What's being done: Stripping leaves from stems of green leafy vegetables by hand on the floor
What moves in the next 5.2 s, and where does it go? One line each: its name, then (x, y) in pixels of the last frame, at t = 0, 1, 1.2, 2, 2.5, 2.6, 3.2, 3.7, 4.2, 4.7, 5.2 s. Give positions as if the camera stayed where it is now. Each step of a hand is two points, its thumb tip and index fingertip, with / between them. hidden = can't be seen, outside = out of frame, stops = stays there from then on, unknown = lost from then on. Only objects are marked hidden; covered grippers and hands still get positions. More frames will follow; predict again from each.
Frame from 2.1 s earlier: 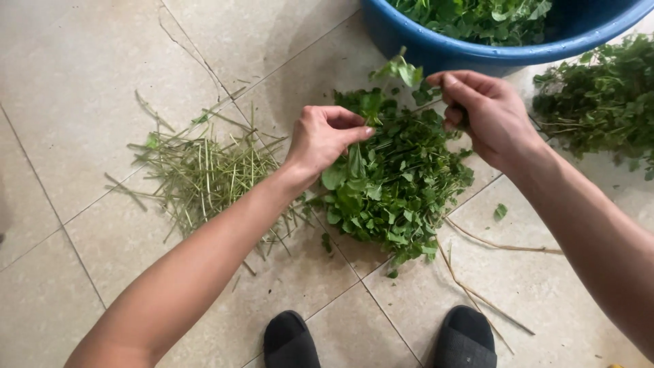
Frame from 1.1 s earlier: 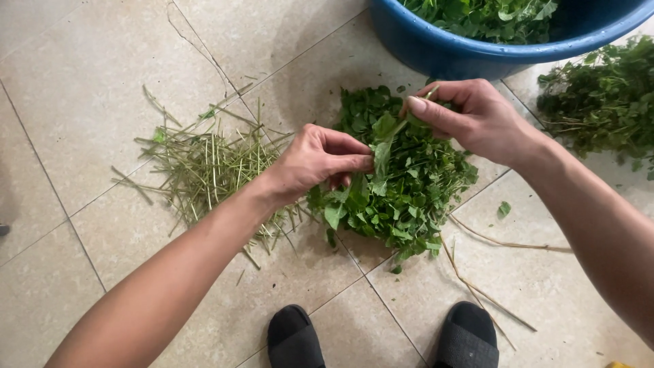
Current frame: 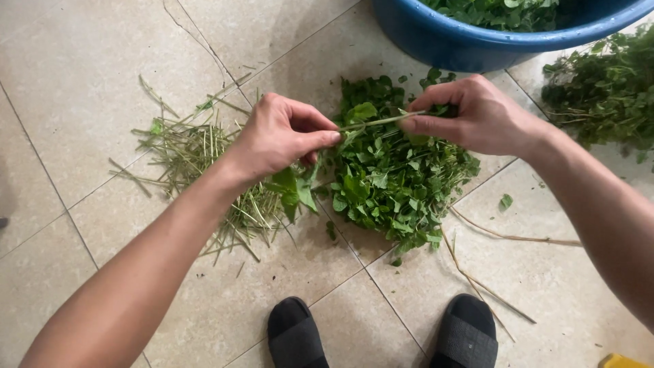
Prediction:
long leafy green stem: (345, 129) (370, 122) (372, 124) (326, 115) (345, 102) (347, 103) (352, 100) (352, 93) (343, 93) (342, 95) (339, 83)
bunch of plucked green leaves: (439, 109) hidden hidden (430, 117) (387, 130) (384, 128) (396, 111) (391, 121) (399, 110) (395, 135) (399, 123)
left hand: (329, 143)/(338, 134) (363, 143)/(364, 140) (368, 147)/(367, 137) (328, 118)/(324, 119) (352, 106)/(340, 107) (356, 106)/(342, 108) (359, 99)/(351, 94) (359, 94)/(349, 85) (344, 90)/(339, 83) (347, 84)/(339, 78) (334, 77)/(332, 67)
right hand: (404, 129)/(406, 129) (390, 89)/(365, 81) (369, 116)/(357, 115) (425, 83)/(407, 98) (343, 143)/(342, 139) (348, 142)/(346, 137) (376, 103)/(367, 114) (353, 120)/(350, 128) (385, 100)/(373, 110) (358, 144)/(358, 156) (388, 106)/(375, 121)

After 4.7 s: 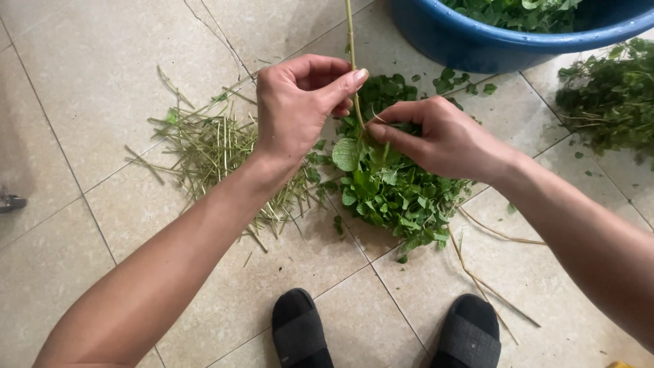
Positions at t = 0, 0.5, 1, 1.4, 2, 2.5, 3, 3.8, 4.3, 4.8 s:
long leafy green stem: (356, 90) (354, 78) (348, 79) (352, 74) (348, 66) (249, 129) (163, 184) stops
small green sprig: hidden hidden hidden hidden hidden hidden hidden (399, 81) (394, 103) (381, 106)
bunch of plucked green leaves: (409, 129) (413, 117) (408, 123) (409, 108) (411, 113) (446, 105) (508, 96) (501, 110) (422, 101) (411, 117)
left hand: (365, 76)/(357, 70) (353, 67)/(351, 58) (341, 68)/(341, 57) (345, 67)/(348, 54) (355, 76)/(357, 62) (255, 88)/(249, 73) (343, 125)/(347, 117) (403, 89)/(399, 93) (397, 119)/(391, 112) (376, 92)/(375, 90)
right hand: (372, 136)/(370, 149) (403, 100)/(389, 115) (375, 128)/(366, 131) (401, 94)/(390, 107) (378, 111)/(377, 119) (451, 66)/(440, 78) (500, 59)/(486, 58) (495, 65)/(468, 89) (399, 86)/(388, 87) (388, 116)/(376, 126)

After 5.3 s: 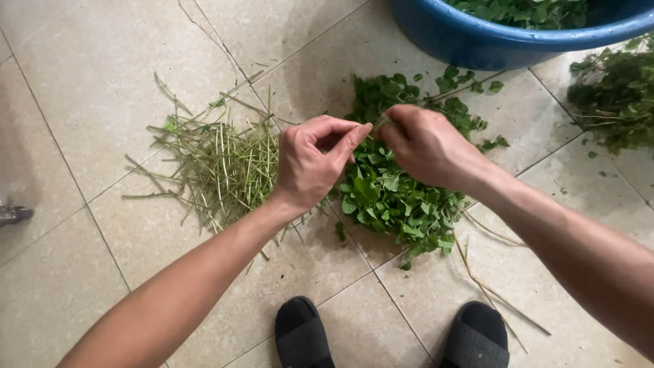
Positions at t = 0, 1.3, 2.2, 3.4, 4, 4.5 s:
thin leafy green stem: hidden hidden (380, 103) (386, 92) (364, 82) (373, 95)
bunch of plucked green leaves: (399, 131) (521, 114) (422, 109) (429, 106) (428, 116) (420, 105)
left hand: (363, 131)/(363, 133) (400, 104)/(403, 110) (377, 84)/(373, 62) (385, 87)/(381, 65) (358, 65)/(351, 56) (358, 100)/(356, 85)
right hand: (382, 133)/(383, 145) (506, 74)/(497, 92) (382, 104)/(380, 113) (405, 96)/(400, 105) (391, 114)/(385, 125) (400, 97)/(398, 114)

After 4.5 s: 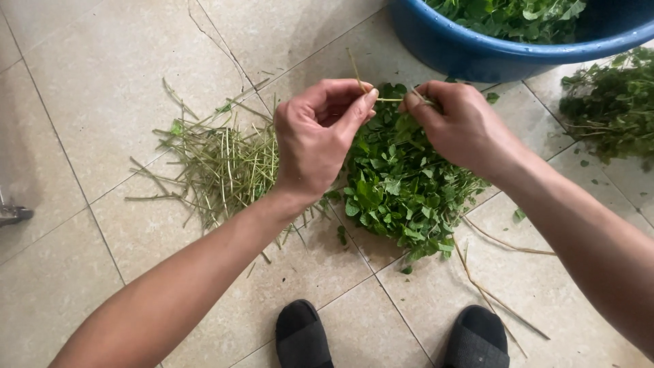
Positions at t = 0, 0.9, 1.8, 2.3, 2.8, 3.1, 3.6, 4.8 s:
thick leafy green stem: hidden hidden (403, 132) (398, 160) (413, 145) (405, 137) (407, 119) (410, 116)
bunch of plucked green leaves: (425, 110) (488, 112) (499, 122) (480, 131) (485, 136) (483, 138) (442, 117) (440, 117)
left hand: (369, 102)/(368, 88) (366, 131)/(369, 124) (406, 125)/(406, 129) (387, 142)/(389, 142) (414, 136)/(411, 133) (422, 113)/(415, 112) (411, 88)/(403, 90) (414, 77)/(399, 76)
right hand: (406, 102)/(404, 119) (475, 78)/(467, 85) (485, 83)/(478, 93) (457, 95)/(442, 105) (463, 98)/(452, 107) (457, 100)/(450, 110) (394, 115)/(399, 111) (402, 114)/(406, 115)

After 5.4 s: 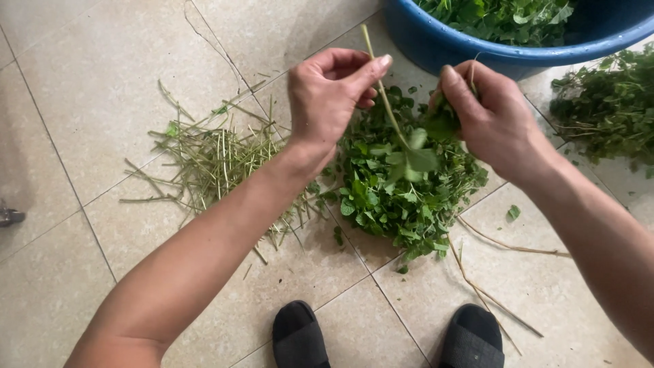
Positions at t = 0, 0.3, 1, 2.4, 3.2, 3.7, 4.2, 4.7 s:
thick leafy green stem: (389, 110) (382, 107) (395, 94) (373, 93) (368, 79) hidden hidden hidden
pale leafy green stem: hidden hidden hidden (408, 166) (408, 166) (408, 166) (408, 166) (415, 151)
bunch of plucked green leaves: (446, 114) (438, 129) (427, 130) (433, 121) (448, 119) (476, 108) (494, 112) (483, 134)
left hand: (380, 66)/(373, 62) (370, 51)/(360, 54) (402, 87)/(395, 63) (374, 61)/(363, 59) (357, 42)/(355, 38) (294, 103)/(293, 102) (308, 142)/(300, 138) (413, 146)/(407, 147)
right hand: (445, 79)/(438, 101) (403, 128)/(397, 140) (416, 112)/(407, 115) (421, 109)/(404, 107) (438, 86)/(428, 105) (470, 72)/(484, 80) (485, 86)/(474, 79) (467, 110)/(445, 104)

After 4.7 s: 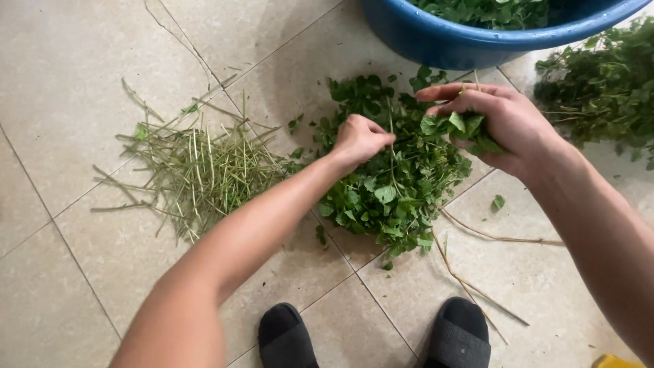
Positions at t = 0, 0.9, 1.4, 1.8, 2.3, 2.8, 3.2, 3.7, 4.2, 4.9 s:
pale leafy green stem: (392, 149) (352, 138) (340, 127) (357, 151) (309, 151) (324, 139) (323, 133) (302, 129) (310, 128) (294, 117)
bunch of plucked green leaves: (462, 129) (404, 133) (424, 117) (416, 126) (448, 121) (389, 142) (396, 135) (396, 153) (389, 151) (397, 144)
left hand: (394, 139)/(389, 140) (368, 94)/(361, 84) (367, 106)/(363, 92) (384, 130)/(387, 118) (335, 120)/(333, 116) (347, 95)/(339, 93) (343, 88)/(336, 80) (319, 72)/(311, 70) (348, 100)/(340, 91) (332, 84)/(320, 81)
right hand: (445, 104)/(421, 97) (376, 130)/(369, 125) (420, 61)/(407, 82) (385, 91)/(373, 87) (423, 96)/(421, 113) (349, 142)/(347, 141) (380, 116)/(372, 124) (364, 155)/(350, 144) (357, 153)/(357, 159) (368, 129)/(360, 121)

